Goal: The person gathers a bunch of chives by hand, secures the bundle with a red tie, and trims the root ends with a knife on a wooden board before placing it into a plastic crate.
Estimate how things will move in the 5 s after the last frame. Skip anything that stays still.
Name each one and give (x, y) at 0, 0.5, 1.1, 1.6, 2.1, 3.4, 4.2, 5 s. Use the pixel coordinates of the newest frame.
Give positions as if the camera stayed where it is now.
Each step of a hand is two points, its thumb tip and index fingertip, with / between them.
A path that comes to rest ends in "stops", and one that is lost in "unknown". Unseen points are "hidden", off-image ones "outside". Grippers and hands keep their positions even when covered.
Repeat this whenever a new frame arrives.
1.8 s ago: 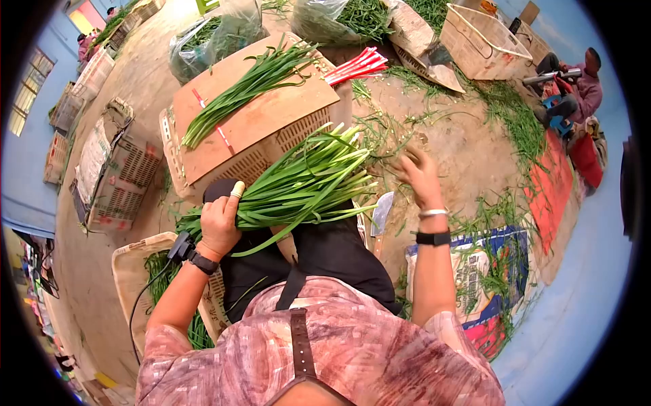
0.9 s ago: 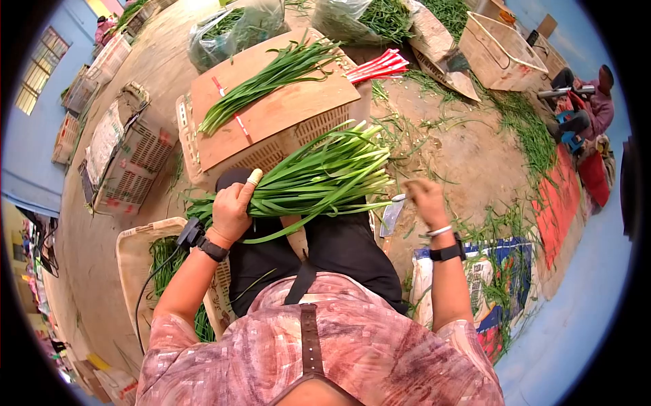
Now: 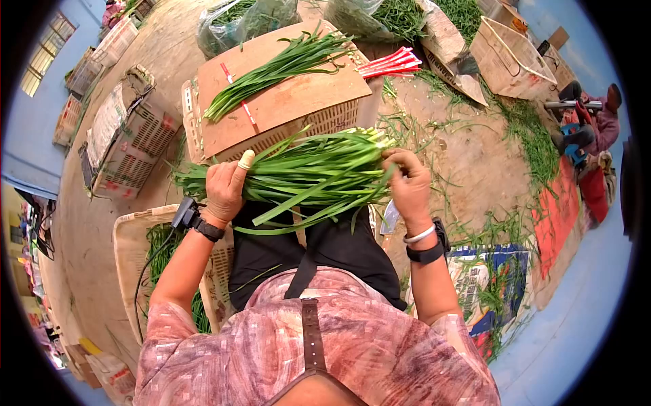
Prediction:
large bunch of green chives: (295, 173) (302, 172) (300, 172) (296, 172) (292, 176) (279, 185) (281, 191) (274, 186)
left hand: (239, 174)/(250, 152) (244, 174)/(258, 151) (243, 177)/(259, 154) (239, 177)/(250, 155) (240, 181)/(241, 152) (232, 175)/(241, 156) (230, 177)/(241, 157) (223, 175)/(227, 157)
right hand: (388, 164)/(390, 162) (407, 167)/(409, 153) (452, 143)/(452, 139) (423, 157)/(425, 162) (376, 172)/(385, 152) (355, 231)/(354, 223) (385, 253)/(381, 251) (325, 244)/(323, 242)

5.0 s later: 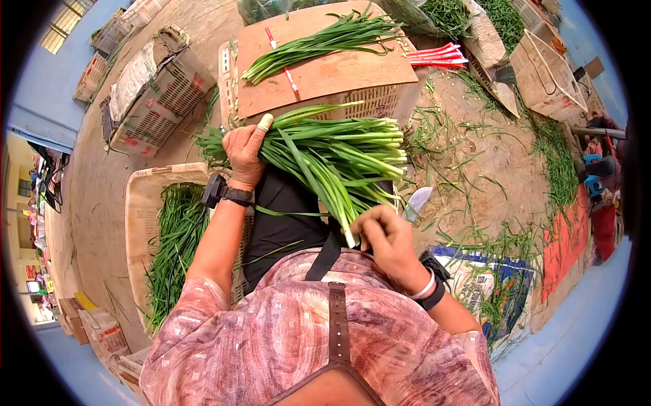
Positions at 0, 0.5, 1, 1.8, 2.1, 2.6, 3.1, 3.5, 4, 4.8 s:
large bunch of green chives: (313, 155) (309, 156) (303, 151) (318, 162) (312, 158) (284, 149) (365, 102) (349, 58) (316, 38) (302, 43)
left hand: (261, 136)/(269, 117) (261, 137)/(264, 115) (255, 136)/(258, 114) (260, 143)/(273, 122) (256, 140)/(267, 118) (260, 122)/(270, 108) outside (284, 93)/(298, 41) (287, 86)/(321, 77) (315, 64)/(316, 58)
right hand: (364, 221)/(361, 219) (332, 219)/(333, 211) (332, 158)/(334, 156) (422, 170)/(420, 171) (401, 173)/(416, 149) (351, 170)/(368, 95) (381, 43)/(356, 34) (375, 27)/(334, 18) (329, 9)/(304, 8) (319, 52)/(320, 56)

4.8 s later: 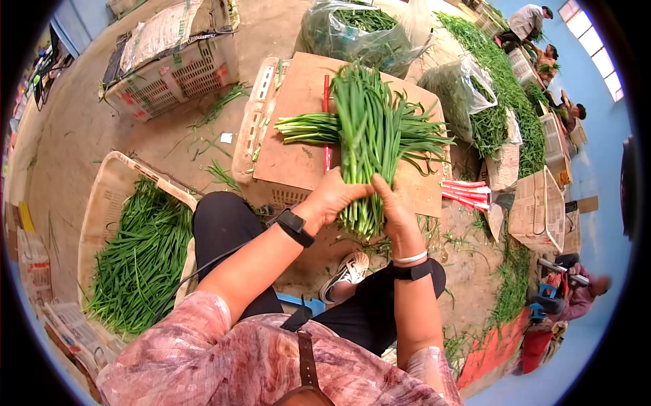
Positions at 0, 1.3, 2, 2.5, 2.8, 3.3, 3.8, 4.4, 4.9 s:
large bunch of green chives: (368, 147) (369, 155) (373, 151) (435, 173) (383, 185) (384, 188) (376, 173) (381, 180) (378, 174)
left hand: (372, 188)/(373, 174) (346, 189)/(366, 190) (375, 219)/(382, 200) (380, 252)/(394, 211) (360, 242)/(366, 232) (360, 243)/(371, 229) (356, 222)/(370, 218) (361, 226)/(378, 224) (367, 228)/(377, 224)
right hand: (381, 174)/(375, 166) (391, 195)/(385, 189) (393, 199)/(381, 197) (410, 219)/(405, 194) (376, 217)/(379, 205) (387, 224)/(389, 204) (381, 211)/(401, 202) (407, 217)/(404, 218) (399, 212)/(401, 214)

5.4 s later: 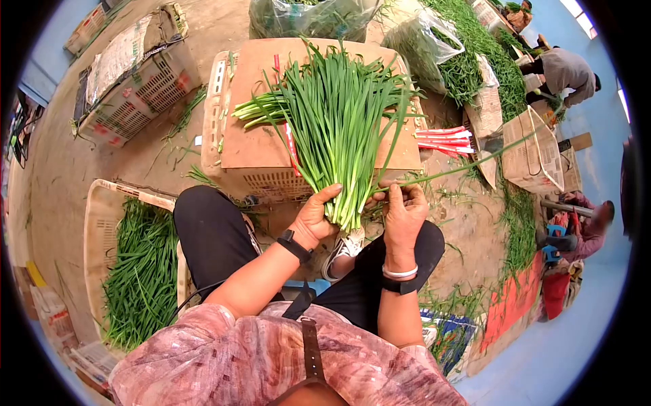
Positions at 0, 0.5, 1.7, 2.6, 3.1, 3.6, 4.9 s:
left hand: (339, 185)/(362, 182) (324, 184)/(355, 182) (333, 199)/(345, 193) (335, 199)/(344, 194) (335, 199)/(349, 193) (337, 190)/(349, 185) (328, 179)/(344, 179)
right hand: (393, 184)/(390, 185) (478, 215)/(481, 214) (345, 146)/(355, 145) (335, 149)/(338, 148) (349, 136)/(357, 144) (363, 144)/(365, 148) (353, 171)/(354, 173)

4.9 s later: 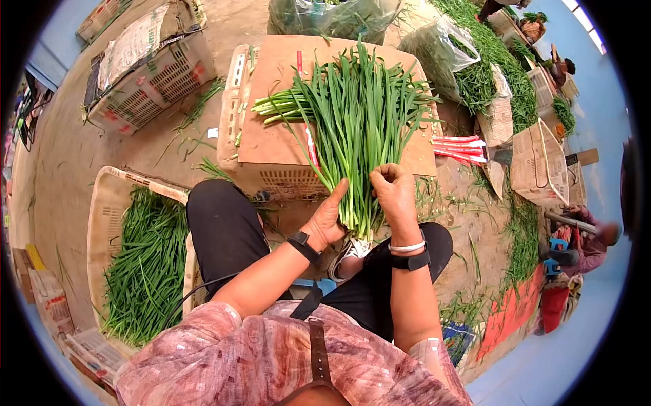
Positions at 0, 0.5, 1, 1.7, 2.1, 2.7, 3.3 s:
large bunch of green chives: (359, 140) (359, 137) (358, 136) (362, 139) (363, 139) (354, 141) (452, 36)
left hand: (348, 180)/(364, 181) (350, 183)/(364, 182) (351, 186)/(365, 185) (367, 195)/(375, 195) (349, 186)/(366, 185) (364, 205)/(365, 211) (419, 122)/(426, 65)
right hand: (373, 173)/(373, 176) (361, 183)/(370, 181) (362, 178)/(369, 177) (342, 251)/(341, 251) (422, 188)/(406, 193) (362, 191)/(355, 176) (390, 120)/(399, 96)

